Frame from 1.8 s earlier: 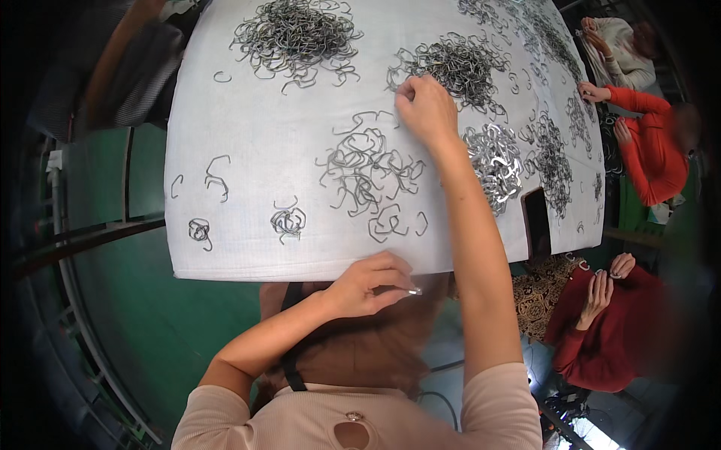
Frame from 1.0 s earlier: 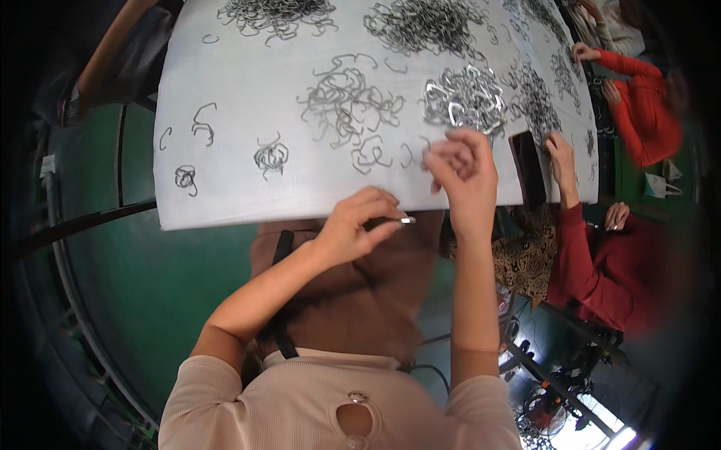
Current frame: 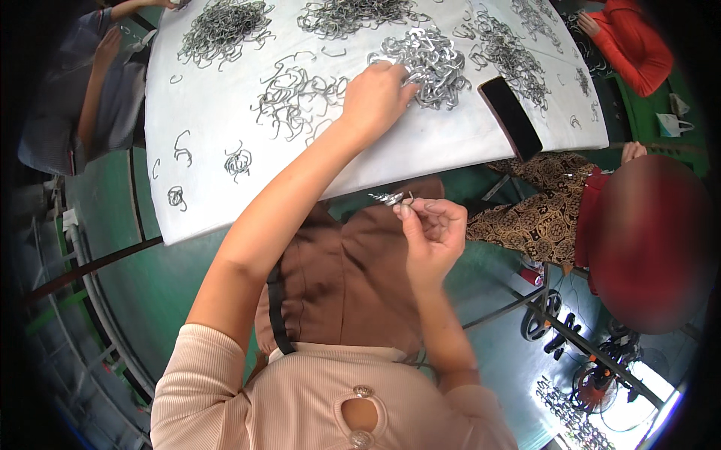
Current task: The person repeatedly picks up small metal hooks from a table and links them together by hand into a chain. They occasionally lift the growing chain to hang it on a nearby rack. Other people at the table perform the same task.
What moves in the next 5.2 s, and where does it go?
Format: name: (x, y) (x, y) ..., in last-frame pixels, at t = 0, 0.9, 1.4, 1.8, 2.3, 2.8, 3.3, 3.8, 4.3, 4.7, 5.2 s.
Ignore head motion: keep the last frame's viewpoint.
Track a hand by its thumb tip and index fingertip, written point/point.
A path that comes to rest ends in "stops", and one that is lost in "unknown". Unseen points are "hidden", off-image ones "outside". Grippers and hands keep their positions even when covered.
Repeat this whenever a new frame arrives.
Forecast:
linked metal hook chain: (388, 198) (385, 203) (386, 194) (362, 201) (359, 208) (358, 212) (359, 212) (356, 211) (361, 206) (358, 199) (366, 200)
thick shiny metal hook: hidden (390, 93) (392, 192) hidden hidden hidden hidden hidden hidden hidden hidden
thin dark wire hook: hidden hidden hidden hidden hidden hidden hidden (293, 78) (337, 117) (366, 204) (390, 202)
left hand: (411, 90)/(403, 81) (393, 96)/(389, 90) (379, 202)/(380, 192) (352, 208)/(352, 200) (348, 215)/(351, 206) (350, 218)/(351, 210) (351, 218)/(351, 210) (348, 217)/(347, 210) (349, 214)/(351, 205) (349, 208)/(347, 199) (358, 159)/(359, 140)
right hand: (405, 212)/(426, 203) (398, 214)/(417, 207) (387, 210)/(404, 203) (407, 175)/(410, 170) (344, 80)/(340, 70) (323, 73)/(319, 65) (347, 31)/(328, 25) (293, 78)/(304, 74) (336, 110)/(340, 108) (378, 207)/(393, 198) (392, 212)/(414, 216)

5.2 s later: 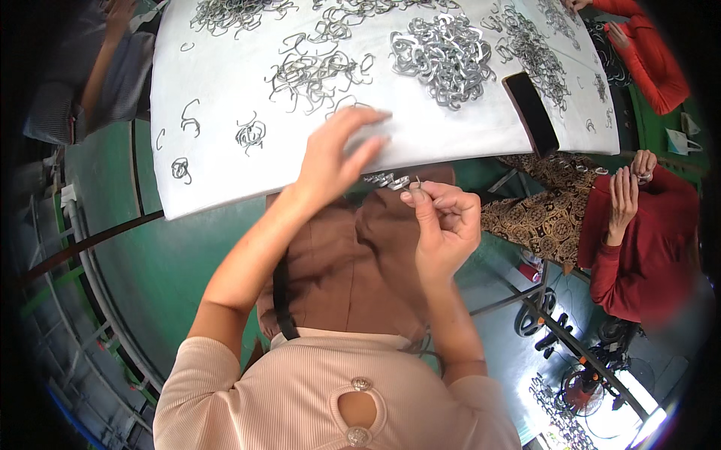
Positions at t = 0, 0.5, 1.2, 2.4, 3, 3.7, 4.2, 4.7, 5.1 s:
linked metal hook chain: (389, 181) (404, 174) (379, 179) (378, 186) (375, 182) (379, 177) (392, 183) stops
thin dark wire hook: (413, 186) (419, 179) (392, 178) hidden hidden hidden hidden hidden hidden
thick shiny metal hook: hidden (397, 47) (389, 150) hidden hidden hidden hidden hidden hidden
thin dark wire hook: hidden hidden hidden hidden (360, 49) (399, 176) (418, 184) (415, 183) (404, 183)
thick shiny metal hook: hidden hidden hidden hidden hidden hidden hidden (387, 40) (393, 114)
left hand: (381, 138)/(383, 119) (390, 53)/(395, 47) (375, 157)/(376, 146) (365, 195)/(373, 184) (365, 190)/(370, 179) (373, 185)/(374, 172) (375, 145)/(377, 120) (380, 46)/(389, 30) (382, 111)/(381, 103)
right hand: (415, 196)/(436, 202) (420, 190)/(438, 194) (398, 187)/(412, 192) (356, 40)/(364, 39) (361, 47)/(369, 44) (412, 180)/(427, 167) (418, 195)/(435, 195) (415, 196)/(431, 196) (407, 193)/(422, 190)

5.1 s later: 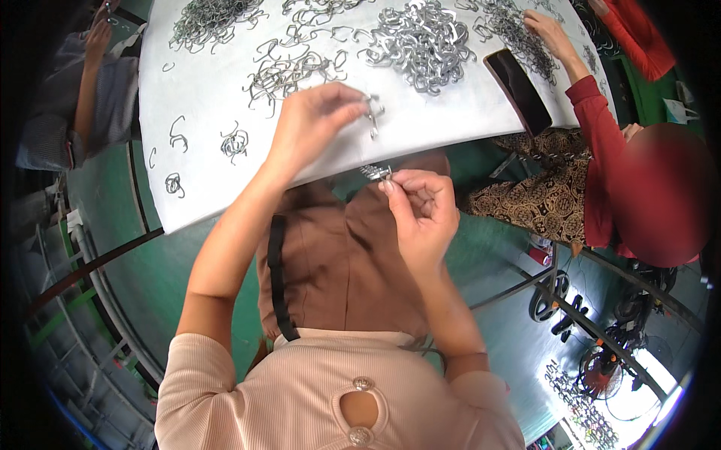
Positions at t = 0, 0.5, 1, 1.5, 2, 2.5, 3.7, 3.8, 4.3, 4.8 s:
linked metal hook chain: (375, 172) (370, 173) (375, 175) (371, 178) (369, 174) (372, 177) (370, 178) (370, 178) (367, 186) (390, 193)
thick shiny metal hook: (372, 107) (378, 68) (370, 88) (376, 78) (375, 85) (381, 76) hidden hidden hidden hidden
thin dark wire hook: hidden hidden hidden hidden hidden hidden hidden hidden (349, 47) (403, 188)
thick shiny metal hook: (374, 128) (380, 91) hidden hidden hidden (385, 96) stops
left hand: (360, 106)/(359, 98) (376, 73)/(372, 67) (366, 82)/(368, 76) (369, 82)/(370, 75) (360, 81)/(369, 75) (364, 82)/(375, 72) (363, 184)/(363, 173) (363, 186)/(362, 175) (362, 193)/(361, 182) (380, 201)/(379, 188)
right hand: (392, 185)/(406, 181) (388, 179)/(403, 176) (389, 183)/(403, 180) (385, 183)/(400, 180) (386, 183)/(400, 182) (386, 186)/(400, 184) (375, 78)/(380, 74) (357, 49)/(362, 46) (350, 47)/(357, 50) (408, 188)/(406, 189)

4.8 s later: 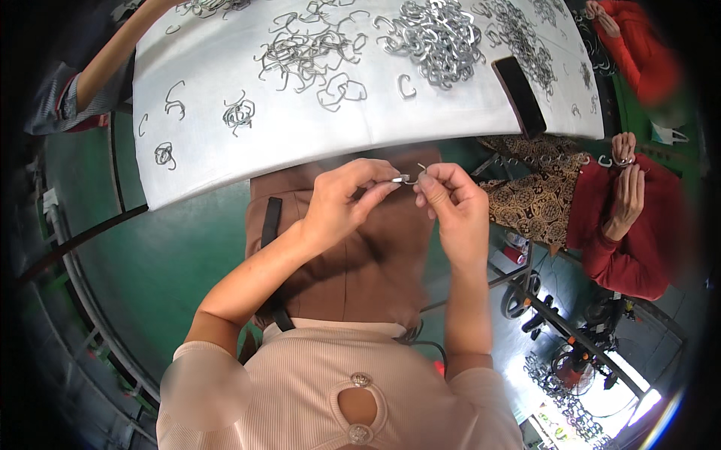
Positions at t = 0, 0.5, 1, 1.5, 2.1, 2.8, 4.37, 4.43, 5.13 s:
linked metal hook chain: (400, 179) (412, 179) (407, 163) (418, 160) (408, 179) (343, 155) (399, 179) (403, 182) (417, 174)
thick shiny metal hook: (406, 85) (406, 85) (407, 87) (429, 144) hidden hidden hidden hidden hidden
thin dark wire hook: hidden hidden hidden hidden hidden (321, 12) (436, 96) (443, 114) (449, 185)
left hand: (389, 185)/(390, 173) (400, 188)/(404, 175) (406, 96)/(401, 70) (422, 146)/(421, 133) (398, 186)/(406, 171) (393, 199)/(400, 182) (386, 190)/(403, 173) (389, 191)/(405, 172) (395, 161)/(401, 132)
right hand: (422, 175)/(419, 175) (427, 185)/(426, 187) (429, 176)/(430, 178) (420, 169)/(420, 169) (426, 81)/(427, 79) (329, 13)/(329, 9) (433, 87)/(434, 85) (447, 118)/(453, 110) (440, 194)/(471, 199)

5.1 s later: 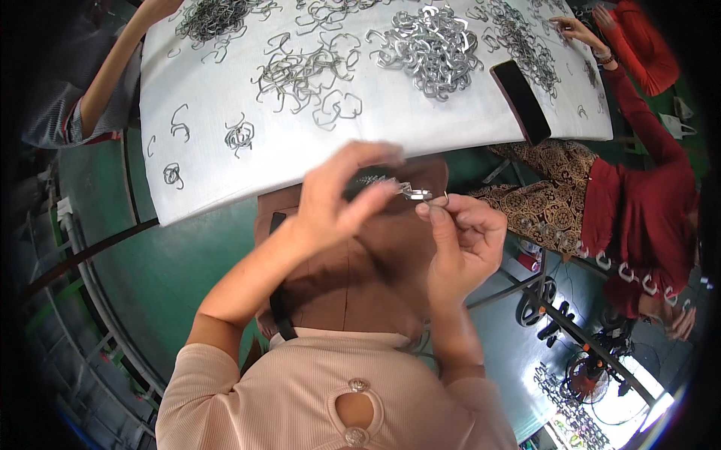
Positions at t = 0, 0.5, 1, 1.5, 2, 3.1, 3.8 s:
linked metal hook chain: (406, 190) (406, 180) (395, 186) (384, 194) (386, 189) (382, 199) (384, 181)
thin dark wire hook: (438, 200) (438, 196) (424, 191) (403, 195) hidden hidden hidden
thick shiny metal hook: hidden hidden (373, 45) (379, 127) (393, 189) hidden hidden
thin dark wire hook: hidden hidden hidden hidden hidden (366, 66) (415, 185)
left hand: (386, 177)/(389, 148) (370, 34)/(371, 32) (367, 39)/(367, 33) (368, 128)/(370, 122) (373, 195)/(377, 182) (367, 209)/(370, 192) (374, 186)/(376, 176)
right hand: (430, 210)/(461, 214) (433, 206)/(461, 210) (422, 205)/(444, 204) (405, 206)/(425, 205) (420, 183)/(425, 174) (373, 69)/(370, 64) (419, 198)/(423, 193)

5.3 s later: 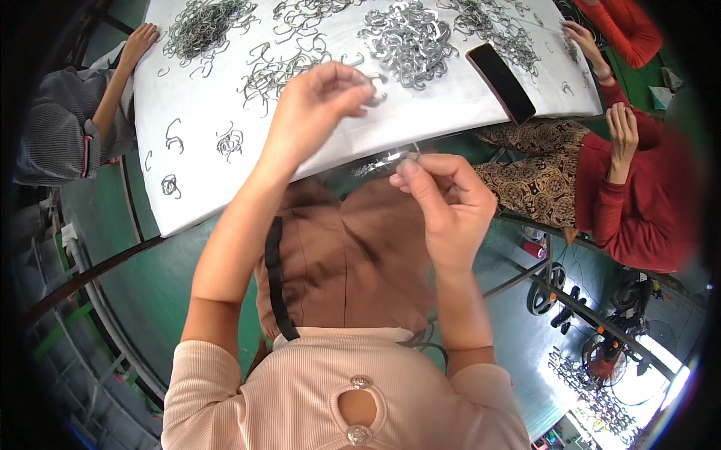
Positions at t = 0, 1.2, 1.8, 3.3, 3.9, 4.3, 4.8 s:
linked metal hook chain: (383, 163) (381, 195) (366, 191) (390, 196) (388, 196) stops
left hand: (368, 89)/(364, 84) (392, 211)/(391, 194) (378, 207)/(380, 196) (378, 200)/(384, 194) (377, 201)/(381, 195) stops

